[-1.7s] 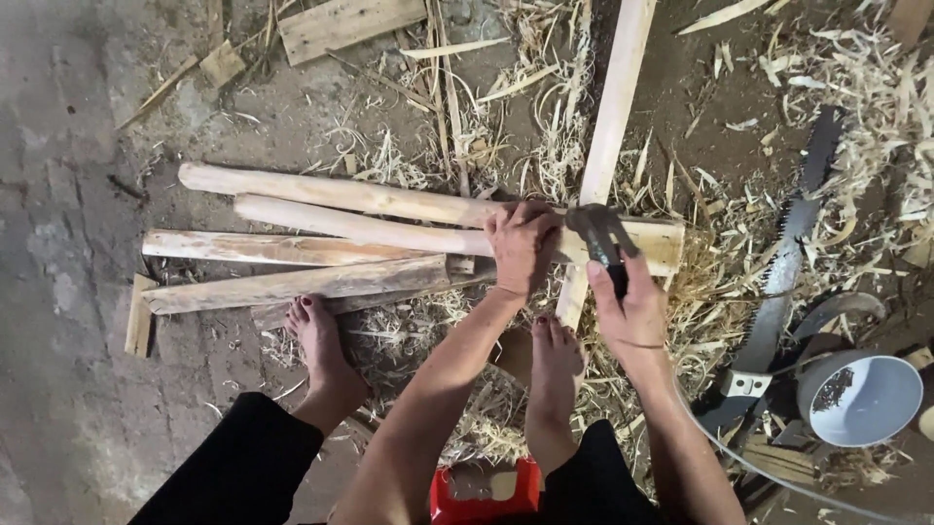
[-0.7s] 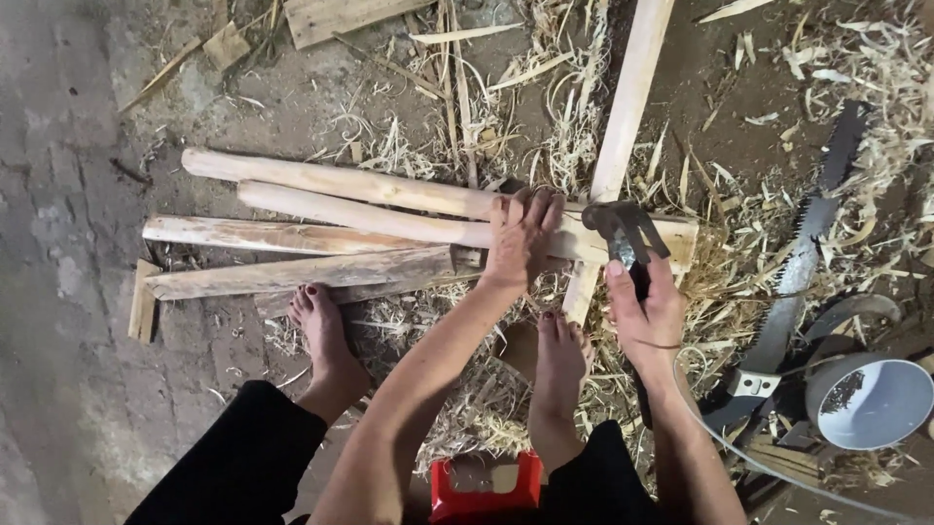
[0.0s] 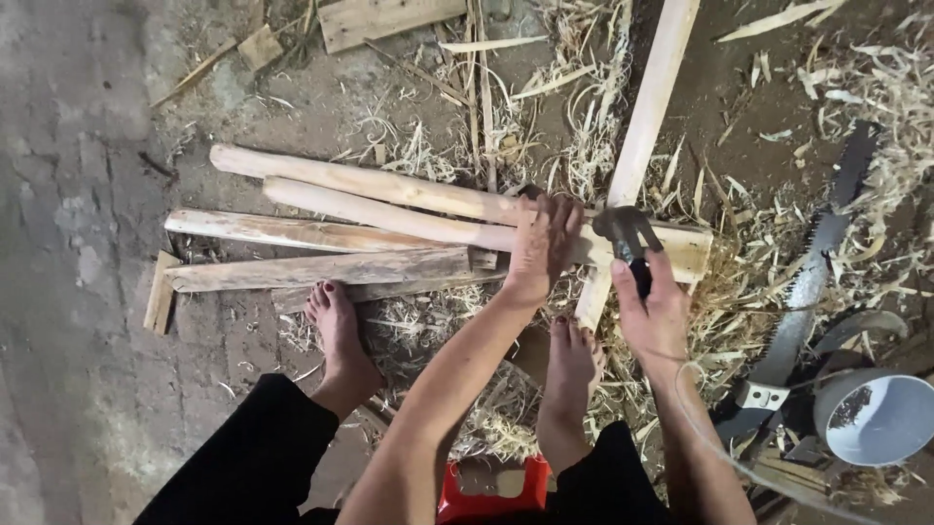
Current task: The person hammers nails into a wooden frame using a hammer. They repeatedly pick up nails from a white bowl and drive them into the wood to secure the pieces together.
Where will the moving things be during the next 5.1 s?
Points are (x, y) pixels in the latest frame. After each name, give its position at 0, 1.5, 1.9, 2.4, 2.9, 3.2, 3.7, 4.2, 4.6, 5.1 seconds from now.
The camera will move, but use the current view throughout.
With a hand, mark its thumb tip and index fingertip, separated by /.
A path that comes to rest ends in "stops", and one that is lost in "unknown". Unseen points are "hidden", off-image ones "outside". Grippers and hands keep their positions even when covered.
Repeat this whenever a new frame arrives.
claw hammer with black handle: (636, 271) (663, 304) (663, 307) (669, 310) (665, 307) (670, 305) (682, 305) (654, 280) (651, 274) (647, 276)
left hand: (580, 247)/(577, 205) (609, 247)/(583, 196) (569, 231)/(589, 214) (574, 231)/(593, 225) (589, 230)/(603, 222) (595, 244)/(602, 221) (591, 225)/(608, 219) (594, 227)/(598, 198) (591, 229)/(594, 194) (596, 233)/(599, 200)
right hand: (619, 263)/(632, 257) (662, 291)/(655, 289) (659, 295)/(655, 287) (659, 301)/(647, 322) (655, 301)/(649, 309) (658, 299)/(648, 310) (674, 292)/(661, 319) (633, 265)/(634, 265) (634, 261)/(643, 250) (631, 260)/(636, 252)

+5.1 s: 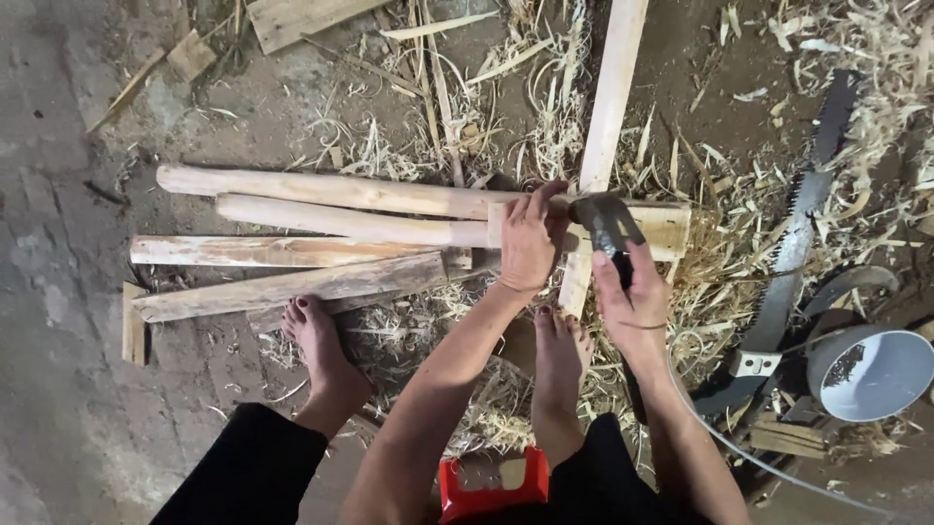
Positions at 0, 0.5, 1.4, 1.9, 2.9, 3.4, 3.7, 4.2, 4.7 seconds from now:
left hand: (567, 216)/(566, 182) (561, 213)/(567, 186) (564, 211)/(569, 188) (569, 222)/(572, 198) (568, 222)/(564, 186) (554, 254)/(547, 182) (556, 239)/(555, 192) (544, 217)/(549, 183) (549, 228)/(548, 197)

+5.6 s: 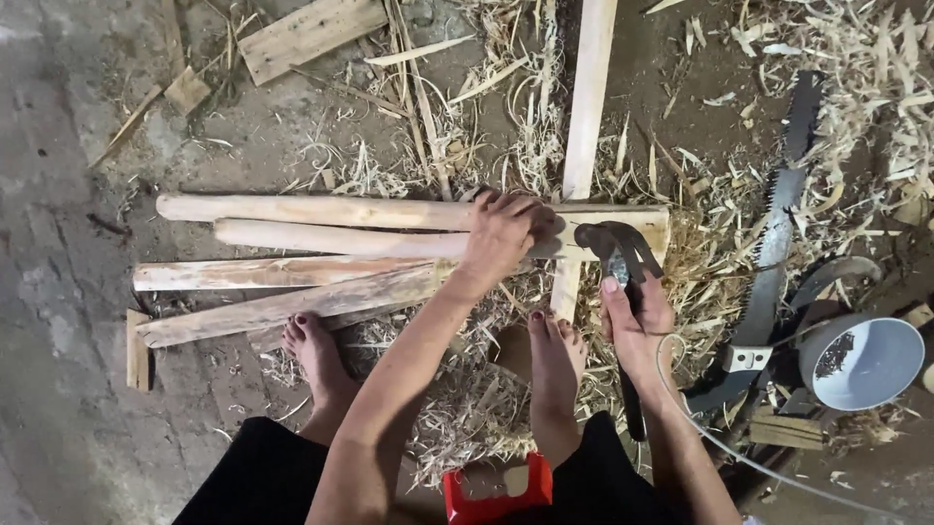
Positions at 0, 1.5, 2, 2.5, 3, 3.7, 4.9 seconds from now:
claw hammer with black handle: (622, 283) (594, 265) (598, 263) (601, 264) (594, 265) (603, 270) (607, 272)
left hand: (535, 236)/(545, 216) (544, 222)/(544, 217) (549, 223)/(545, 207) (536, 220)/(545, 208) (549, 221)/(552, 215) (543, 225)/(545, 216) (541, 223)/(543, 217)
right hand: (610, 275)/(607, 295) (573, 253)/(589, 236) (580, 254)/(590, 237) (585, 258)/(598, 235) (576, 253)/(588, 236) (586, 263)/(586, 263) (590, 267)/(594, 261)

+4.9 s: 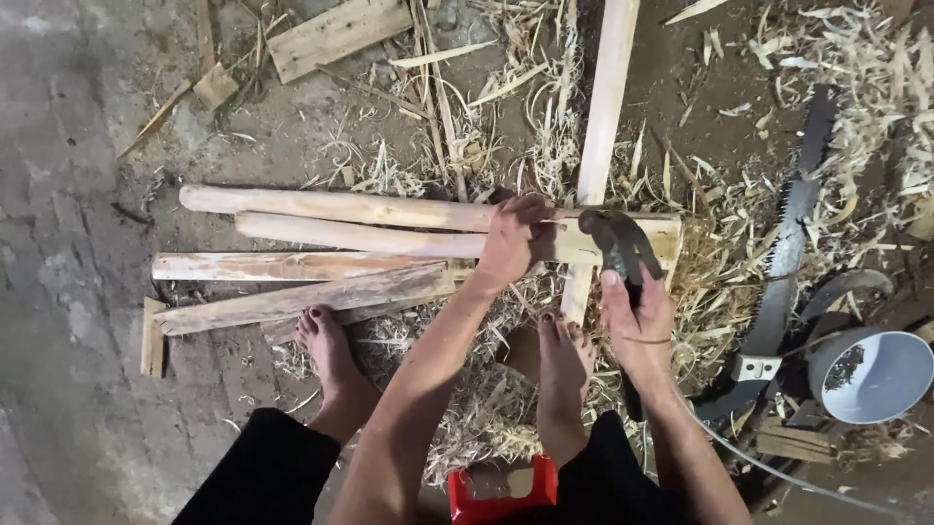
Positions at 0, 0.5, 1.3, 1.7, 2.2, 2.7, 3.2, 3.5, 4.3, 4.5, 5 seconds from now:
claw hammer with black handle: (625, 279) (619, 281) (611, 276) (621, 274) (615, 273) (651, 287) (740, 335) (747, 327) (754, 315) stops
left hand: (558, 228)/(560, 223) (566, 228)/(566, 221) (565, 227)/(565, 230) (555, 225)/(558, 221) (565, 226)/(566, 225) (549, 252)/(547, 201) (512, 265)/(516, 203) (527, 263)/(533, 201) (564, 266)/(553, 195) (567, 266)/(543, 191) (564, 267)/(544, 191)
right hand: (607, 273)/(611, 267) (601, 272)/(611, 254) (588, 264)/(598, 268) (602, 263)/(603, 264) (594, 263)/(601, 254) (642, 266)/(641, 269) (745, 310)/(744, 313) (740, 288)/(757, 299) (848, 349)/(866, 346) (852, 351)/(869, 356) (854, 349)/(854, 351)

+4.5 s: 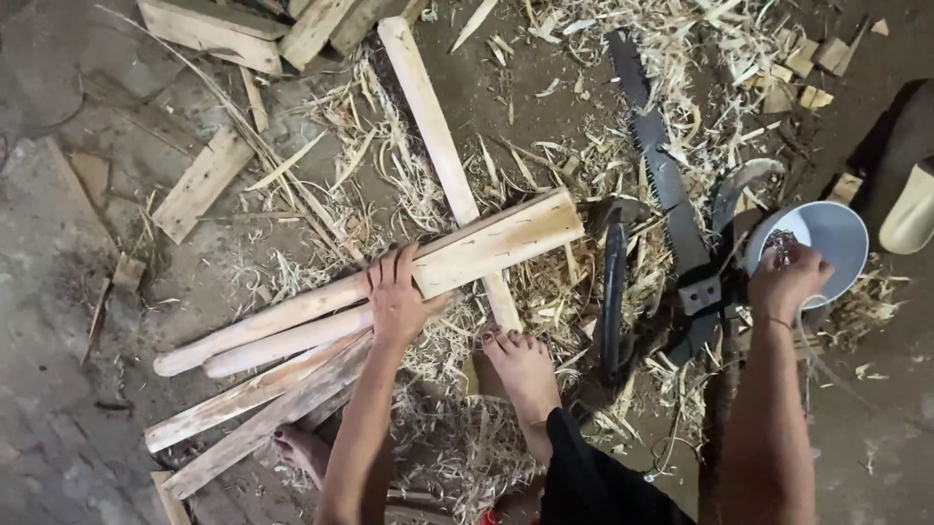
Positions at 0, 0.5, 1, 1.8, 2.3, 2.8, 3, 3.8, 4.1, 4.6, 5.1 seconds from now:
claw hammer with black handle: (614, 277) (614, 277) (614, 277) (614, 277) (609, 272) (595, 303) (563, 314) (516, 313) (513, 311) (522, 309) (509, 310)
small metal nail: hidden hidden hidden (480, 281) (466, 264) stops
left hand: (463, 295)/(413, 241) (460, 297)/(412, 242) (496, 326)/(480, 309) (484, 286)/(483, 282) (477, 260)/(475, 257) (474, 265)/(475, 261) (474, 266)/(472, 262) stops
right hand: (773, 253)/(790, 250) (773, 250)/(775, 252) (681, 282)/(687, 269) (589, 289)/(590, 286) (591, 273)/(606, 274) (580, 297)/(587, 303) (553, 318)/(555, 325) (513, 317)/(515, 325) (511, 313)/(514, 336) (524, 320)/(526, 331) (509, 311)/(511, 322)

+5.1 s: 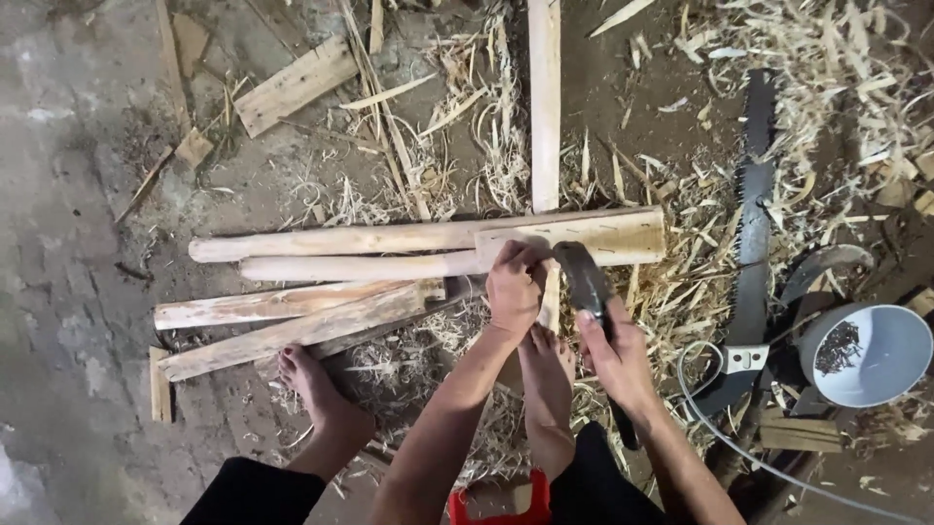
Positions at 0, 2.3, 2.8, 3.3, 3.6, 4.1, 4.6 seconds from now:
claw hammer with black handle: (594, 312) (595, 311) (590, 313) (597, 312) (597, 318) (635, 335) (633, 330)
left hand: (545, 260)/(553, 258) (538, 271)/(525, 217) (528, 254)/(525, 210) (542, 265)/(535, 214) (549, 275)/(536, 220) (526, 263)/(544, 212) (526, 241)/(545, 210)
right hand: (586, 313)/(580, 324) (582, 310)/(583, 321) (578, 320)/(586, 326) (579, 322)/(586, 328) (586, 326)/(586, 326) (625, 330)/(612, 358) (626, 326)/(617, 342)

